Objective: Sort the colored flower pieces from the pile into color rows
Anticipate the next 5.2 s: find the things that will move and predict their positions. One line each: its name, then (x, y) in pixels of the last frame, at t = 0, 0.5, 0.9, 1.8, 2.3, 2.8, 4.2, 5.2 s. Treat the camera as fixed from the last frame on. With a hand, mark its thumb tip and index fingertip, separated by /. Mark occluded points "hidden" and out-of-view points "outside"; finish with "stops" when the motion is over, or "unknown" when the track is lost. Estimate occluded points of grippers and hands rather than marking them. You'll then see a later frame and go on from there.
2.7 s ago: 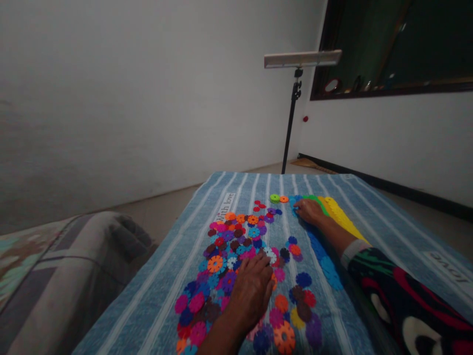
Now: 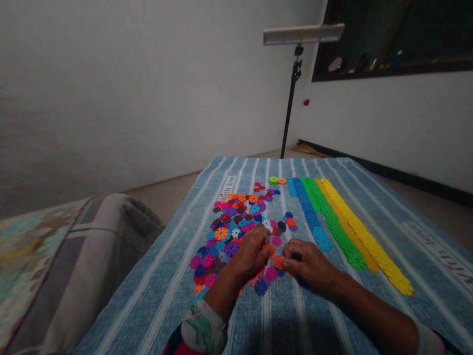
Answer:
orange flower piece: (279, 262) (276, 248) (277, 246) (264, 245) (287, 187) (281, 183) (283, 186) (281, 187)
left hand: (267, 251)/(267, 249) (274, 246)/(275, 249) (274, 247)/(277, 246) (264, 237)/(258, 221) (236, 224)/(235, 217) (215, 229)/(212, 227) (212, 232)/(215, 231) (219, 243)/(220, 238)
right hand: (283, 263)/(294, 269) (278, 248)/(282, 254) (278, 247)/(280, 249) (266, 247)/(254, 237) (289, 190)/(288, 189) (284, 186)/(283, 183) (287, 183)/(284, 183) (240, 205)/(243, 202)

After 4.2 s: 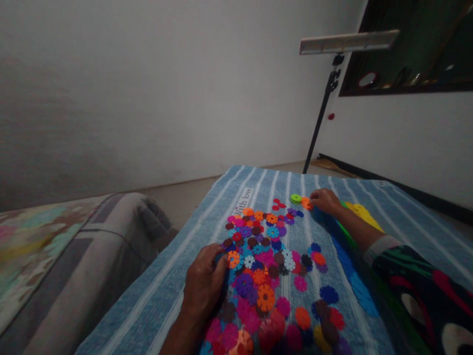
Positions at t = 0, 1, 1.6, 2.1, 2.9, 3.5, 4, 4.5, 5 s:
orange flower piece: (233, 259) (233, 259) (233, 259) (234, 264) (232, 256) (235, 255) (243, 263) (265, 239) (307, 204)
orange flower piece: (259, 215) hidden (258, 216) (259, 222) (266, 223) (245, 253) (245, 265) (265, 240) (307, 204)
left hand: (224, 256)/(226, 253) (229, 267)/(231, 261) (232, 270)/(232, 261) (236, 261)/(230, 272) (232, 256)/(236, 262) (237, 256)/(240, 268) (243, 261)/(244, 274) (244, 261)/(245, 262) (244, 263)/(244, 271)
right hand: (313, 202)/(309, 202) (256, 222)/(260, 218) (259, 221)/(258, 218) (265, 227)/(265, 225) (269, 229)/(267, 224) (239, 246)/(249, 245) (234, 253)/(242, 251) (266, 239)/(271, 239) (309, 206)/(310, 207)

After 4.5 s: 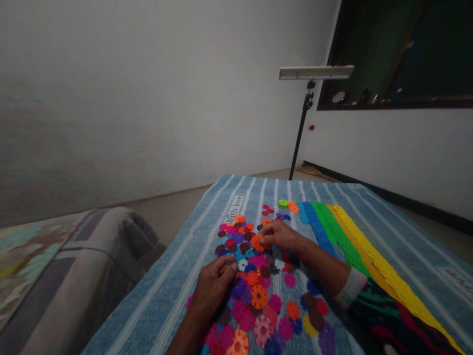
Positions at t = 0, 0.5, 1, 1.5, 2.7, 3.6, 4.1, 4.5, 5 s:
orange flower piece: (257, 243) (295, 209) (294, 210) (293, 211) stops
orange flower piece: (257, 243) (295, 209) stops
light blue flower piece: hidden (267, 247) (267, 247) (267, 247) (259, 256) (260, 248) (276, 245) (294, 250) (299, 287)
right hand: (258, 243)/(263, 244) (297, 210)/(298, 211) (298, 209)/(297, 207) (295, 213)/(294, 214) (264, 268)/(265, 274) (265, 256)/(263, 257) (278, 245)/(276, 246) (294, 247)/(291, 252) (301, 282)/(296, 283)

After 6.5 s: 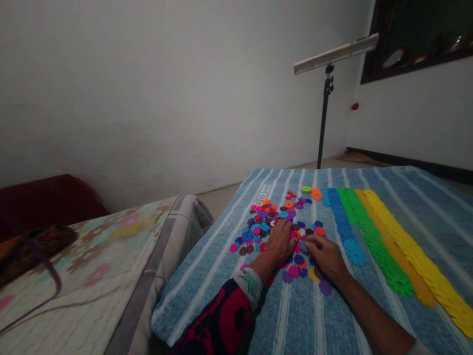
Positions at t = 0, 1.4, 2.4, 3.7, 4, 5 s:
light blue flower piece: hidden hidden hidden (277, 218) (292, 228) (299, 236)
left hand: (295, 241)/(293, 227) (271, 233)/(275, 236) (279, 222)/(279, 223) (276, 216)/(275, 223) (291, 227)/(287, 235) (300, 237)/(300, 247)

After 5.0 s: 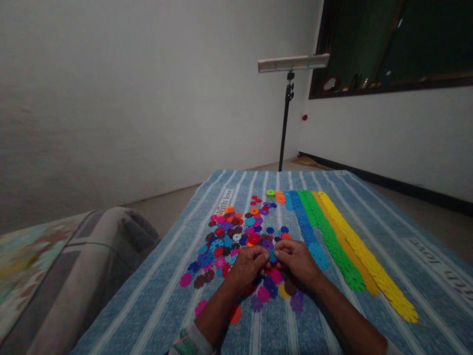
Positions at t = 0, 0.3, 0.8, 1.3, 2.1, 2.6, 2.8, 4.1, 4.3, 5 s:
light blue flower piece: (273, 255) (284, 221) (288, 203) (290, 207) stops
light blue flower piece: (271, 255) (284, 221) (288, 203) (290, 207) stops
light blue flower piece: (239, 263) (239, 263) (239, 263) (239, 263) (239, 263) (239, 263) (239, 263) (302, 258) (317, 255) (315, 260)
left hand: (271, 256)/(271, 267) (263, 251)/(263, 265) (261, 253)/(261, 267) (258, 250)/(261, 260) (232, 236)/(237, 239) (225, 235)/(230, 241) (214, 233)/(219, 235) (219, 242)/(219, 242) (218, 242)/(218, 245) (223, 243)/(219, 245)
right hand: (273, 254)/(274, 258) (287, 220)/(285, 225) (292, 206)/(289, 208) (296, 200)/(294, 202) (279, 254)/(277, 263) (255, 266)/(255, 272) (244, 268)/(244, 266) (308, 250)/(308, 257) (322, 251)/(322, 258) (308, 253)/(305, 259)

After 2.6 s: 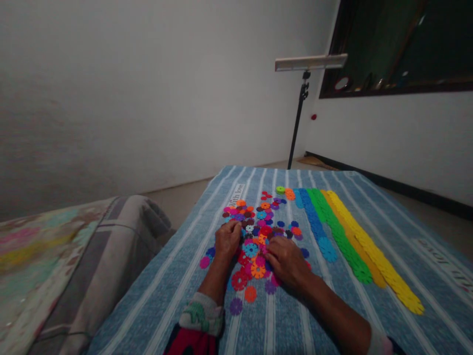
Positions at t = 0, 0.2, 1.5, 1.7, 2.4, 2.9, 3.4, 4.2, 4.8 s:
light blue flower piece: (251, 249) (251, 249) (314, 246) (327, 245) stops
light blue flower piece: hidden hidden hidden hidden hidden hidden (240, 234) (242, 235) (279, 253)
left hand: (240, 224)/(243, 229) (229, 221)/(233, 224) (232, 230)/(231, 231) (232, 231)/(231, 233) (236, 231)/(232, 233) (239, 236)/(233, 234) (235, 242)/(238, 236) (238, 241)/(242, 240) (281, 248)/(279, 245)
right hand: (267, 253)/(267, 258) (256, 254)/(256, 252) (318, 241)/(318, 247) (331, 243)/(331, 249) (318, 244)/(314, 250) (300, 253)/(298, 263) (300, 257)/(299, 268) (286, 264)/(284, 274) (283, 250)/(275, 252)

